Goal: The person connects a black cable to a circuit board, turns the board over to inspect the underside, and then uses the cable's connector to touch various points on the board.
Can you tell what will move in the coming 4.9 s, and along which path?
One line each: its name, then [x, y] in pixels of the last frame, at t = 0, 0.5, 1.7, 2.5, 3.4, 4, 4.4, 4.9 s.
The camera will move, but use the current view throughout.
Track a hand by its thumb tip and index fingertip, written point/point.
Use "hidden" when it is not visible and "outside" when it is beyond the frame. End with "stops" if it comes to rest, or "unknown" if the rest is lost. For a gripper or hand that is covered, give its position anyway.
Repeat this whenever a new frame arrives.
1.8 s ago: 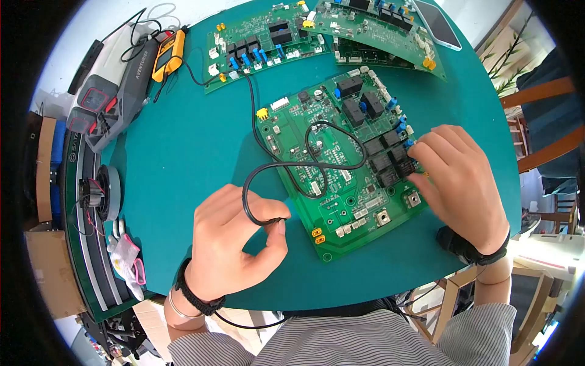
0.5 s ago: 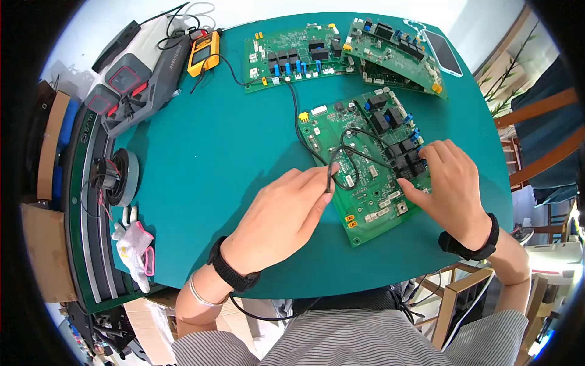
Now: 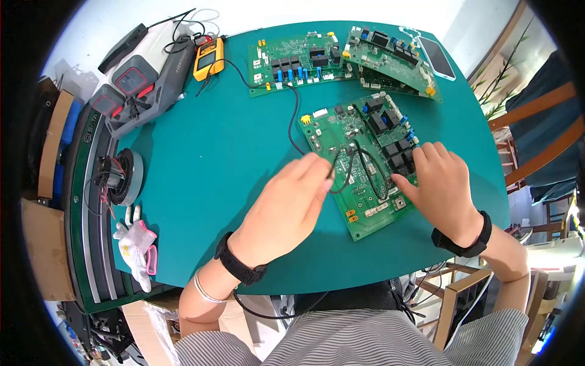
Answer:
green circuit board: [364, 165] [362, 172] [342, 172] [340, 167] stops
black cable: [340, 156] [280, 93] [312, 130] [299, 121] [300, 131] stops
left hand: [326, 183]/[325, 179] [261, 145]/[275, 141] [346, 198]/[356, 187] [343, 191]/[350, 180] [345, 191]/[354, 178] [344, 200]/[357, 187] stops
right hand: [398, 179]/[419, 167] [403, 181]/[418, 159] [365, 154]/[366, 125] [369, 163]/[342, 126] [367, 169]/[342, 126] [363, 164]/[343, 127] stops

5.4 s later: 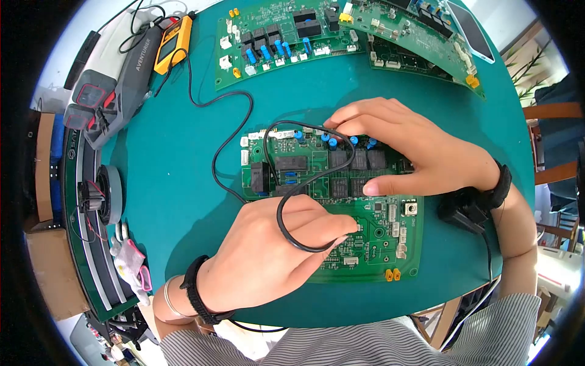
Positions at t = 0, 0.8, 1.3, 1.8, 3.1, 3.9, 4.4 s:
black cable: [272, 148] [272, 148] [270, 157] stops
left hand: [329, 242]/[350, 227] [332, 251]/[355, 238] [331, 270]/[349, 265] [333, 266]/[352, 260] [331, 271]/[354, 260] [334, 273]/[356, 263] [338, 277]/[356, 267]

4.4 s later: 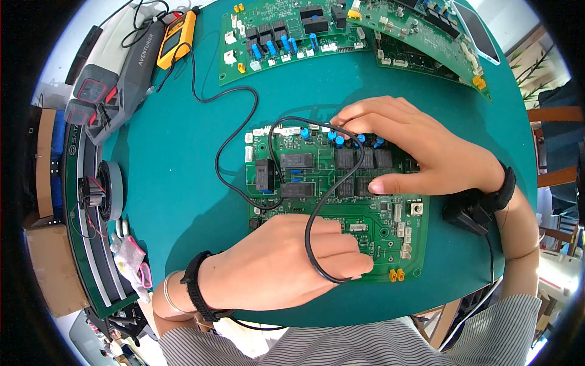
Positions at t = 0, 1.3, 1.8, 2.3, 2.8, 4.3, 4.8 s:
black cable: [274, 158] [265, 144] [266, 150] [270, 150] stops
left hand: [343, 276]/[361, 267] [290, 238]/[310, 229] [300, 251]/[309, 242] [304, 240]/[313, 231] [306, 239]/[310, 232] [308, 243]/[314, 234] [308, 244]/[314, 233]

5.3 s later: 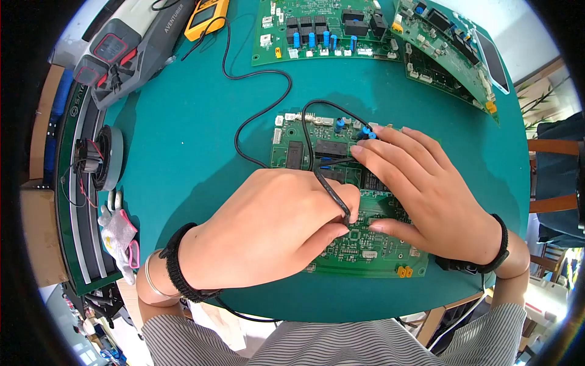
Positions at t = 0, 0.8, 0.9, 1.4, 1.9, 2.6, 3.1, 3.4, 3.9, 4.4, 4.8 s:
left hand: [329, 232]/[341, 220] [330, 237]/[344, 226] [330, 237]/[345, 226] [330, 242]/[340, 233] [336, 236]/[349, 224] [334, 237]/[347, 226] [332, 239]/[344, 228] [332, 240]/[341, 231] [332, 248]/[340, 238] [360, 264]/[373, 255] [358, 263]/[372, 251]

